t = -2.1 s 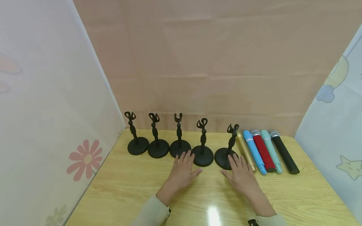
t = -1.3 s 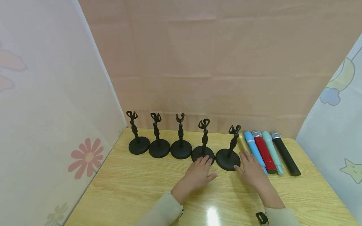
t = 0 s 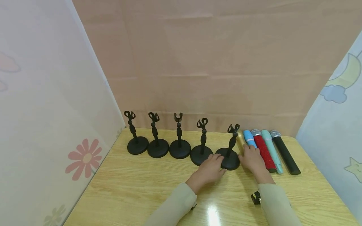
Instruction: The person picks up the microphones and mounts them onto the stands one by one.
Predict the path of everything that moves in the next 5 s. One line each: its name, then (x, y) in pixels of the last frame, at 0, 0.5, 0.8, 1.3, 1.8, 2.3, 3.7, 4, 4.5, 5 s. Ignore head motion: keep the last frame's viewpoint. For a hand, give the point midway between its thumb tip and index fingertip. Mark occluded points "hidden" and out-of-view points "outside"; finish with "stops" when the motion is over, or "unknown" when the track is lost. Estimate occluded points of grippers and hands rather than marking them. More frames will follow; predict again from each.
gold microphone: (242, 144) (242, 144) (238, 140) (237, 139) (242, 143) (247, 127) (240, 124) (237, 127) (236, 131) (237, 131)
black microphone stand: (231, 148) (231, 148) (231, 148) (231, 148) (231, 147) (232, 150) (230, 161) (229, 162) stops
left hand: (229, 166) (230, 163) (231, 161) (231, 160) (233, 160) (233, 165) (231, 177) (231, 178) (230, 179) (229, 180)
right hand: (247, 152) (247, 149) (247, 149) (245, 149) (248, 142) (252, 125) (238, 123) (235, 127) (233, 130) (233, 131)

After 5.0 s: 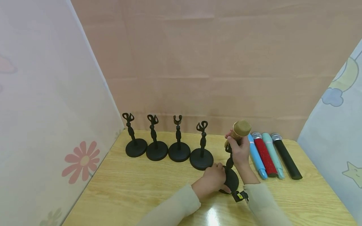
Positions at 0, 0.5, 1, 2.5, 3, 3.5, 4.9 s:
left hand: (229, 185) (229, 186) (229, 186) (228, 185) (229, 183) (226, 180) (238, 165)
right hand: (233, 134) (235, 139) (231, 141) (232, 143) (238, 151) (236, 162) (230, 182)

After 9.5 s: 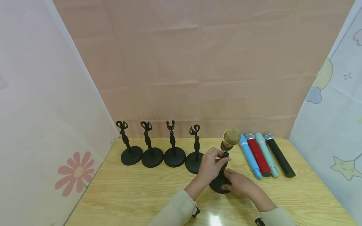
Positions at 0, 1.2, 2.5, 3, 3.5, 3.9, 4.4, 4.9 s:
gold microphone: (229, 141) (229, 141) (229, 141) (228, 141) (230, 134) (232, 125) (230, 120) (229, 115)
black microphone stand: (223, 168) (223, 168) (223, 167) (222, 167) (223, 159) (224, 149) (224, 143) (223, 139)
left hand: (232, 161) (233, 162) (233, 165) (233, 165) (211, 161) (201, 155) stops
right hand: (225, 183) (225, 183) (226, 183) (225, 185) (227, 176) (227, 166) (226, 158) (227, 155)

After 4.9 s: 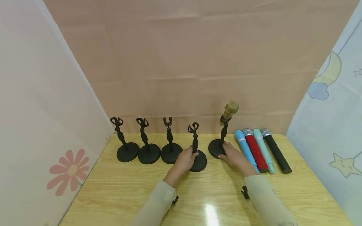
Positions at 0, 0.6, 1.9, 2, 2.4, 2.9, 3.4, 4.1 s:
blue microphone: (246, 150) (242, 142) (251, 144) (252, 144) (253, 133) (245, 128) (232, 130) (215, 131)
black microphone stand: (195, 148) (195, 148) (195, 152) (195, 152) (195, 154) (195, 157) (197, 163) (200, 171)
left hand: (201, 154) (201, 157) (201, 161) (201, 161) (201, 164) (202, 168) (203, 174) (205, 181)
right hand: (225, 152) (251, 148) unknown

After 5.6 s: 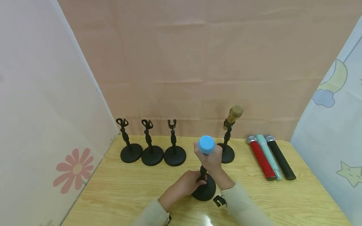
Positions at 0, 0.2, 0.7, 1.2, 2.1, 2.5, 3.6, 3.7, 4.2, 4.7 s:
left hand: (208, 186) (209, 186) (209, 185) (206, 170) (212, 172) stops
right hand: (201, 148) (201, 149) (205, 153) (206, 176) (206, 190) stops

